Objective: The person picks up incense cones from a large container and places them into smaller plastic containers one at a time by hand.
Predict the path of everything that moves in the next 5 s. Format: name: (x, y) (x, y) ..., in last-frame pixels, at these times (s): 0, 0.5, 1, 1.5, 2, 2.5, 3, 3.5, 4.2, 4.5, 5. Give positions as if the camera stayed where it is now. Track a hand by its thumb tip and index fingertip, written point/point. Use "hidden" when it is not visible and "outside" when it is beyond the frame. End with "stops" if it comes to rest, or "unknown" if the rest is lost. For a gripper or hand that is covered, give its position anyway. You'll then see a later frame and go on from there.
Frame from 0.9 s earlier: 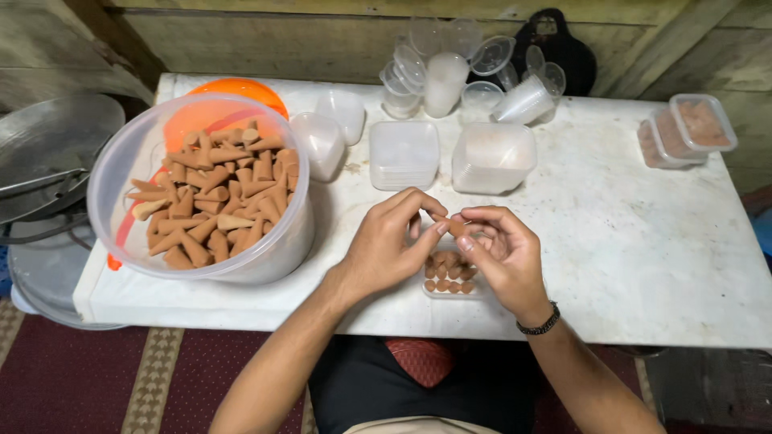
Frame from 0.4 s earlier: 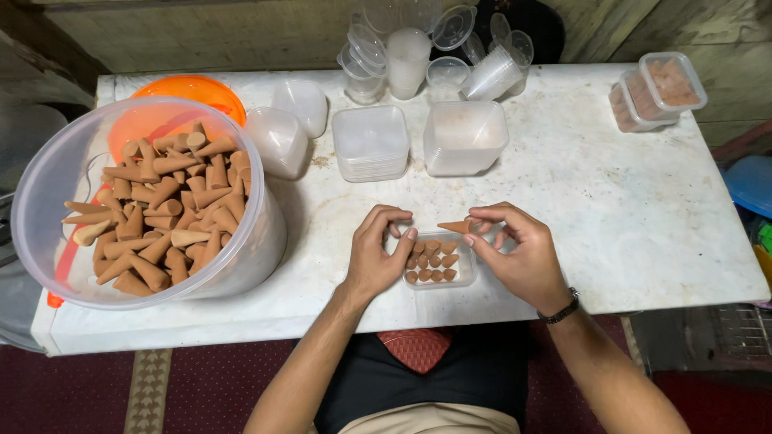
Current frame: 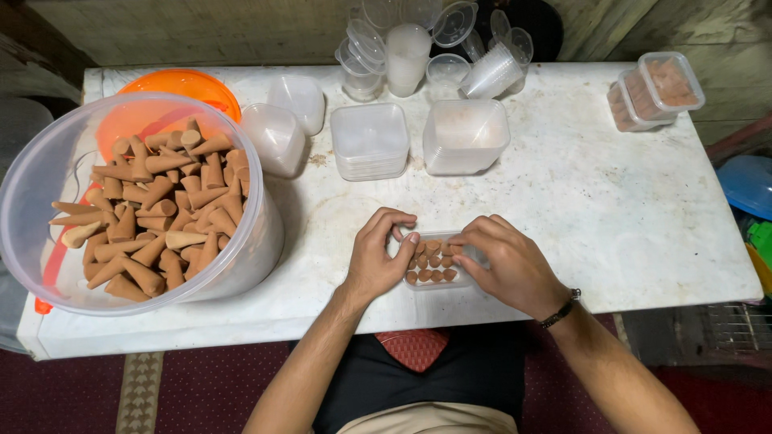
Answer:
left hand: (414, 233)/(415, 221) (408, 229)/(411, 221) (409, 231)/(412, 222) (409, 230)/(412, 222) (409, 230)/(412, 222) (408, 230)/(412, 221) (407, 230)/(412, 221) (372, 244)/(374, 231) (100, 220)/(93, 206) (146, 212)/(129, 197) (130, 197)/(120, 185)
right hand: (460, 257)/(453, 245) (454, 259)/(452, 254) (455, 256)/(454, 252) (455, 256)/(452, 253) (458, 256)/(456, 257) (425, 270)/(428, 272) (428, 266)/(428, 264) (398, 240)/(392, 235) (152, 190)/(111, 187) (158, 189)/(124, 185) (163, 189)/(127, 183)

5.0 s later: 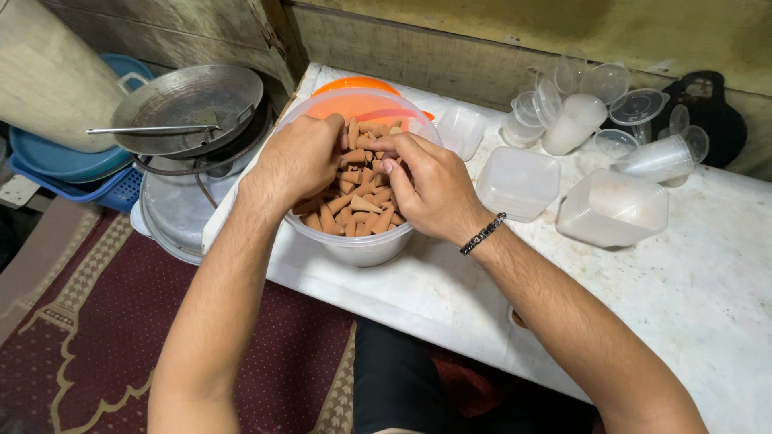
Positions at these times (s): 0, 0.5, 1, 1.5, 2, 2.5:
brown incense cone: hidden (455, 210) (566, 296) (535, 303) stops
left hand: (338, 159)/(336, 148) (431, 220)/(434, 204) (546, 285)/(541, 262) (521, 277)/(525, 260) stops
right hand: (391, 160)/(372, 148) (481, 217)/(486, 195) (591, 307)/(593, 295) (539, 326)/(536, 323) (543, 330)/(535, 329) (561, 310)/(551, 312)

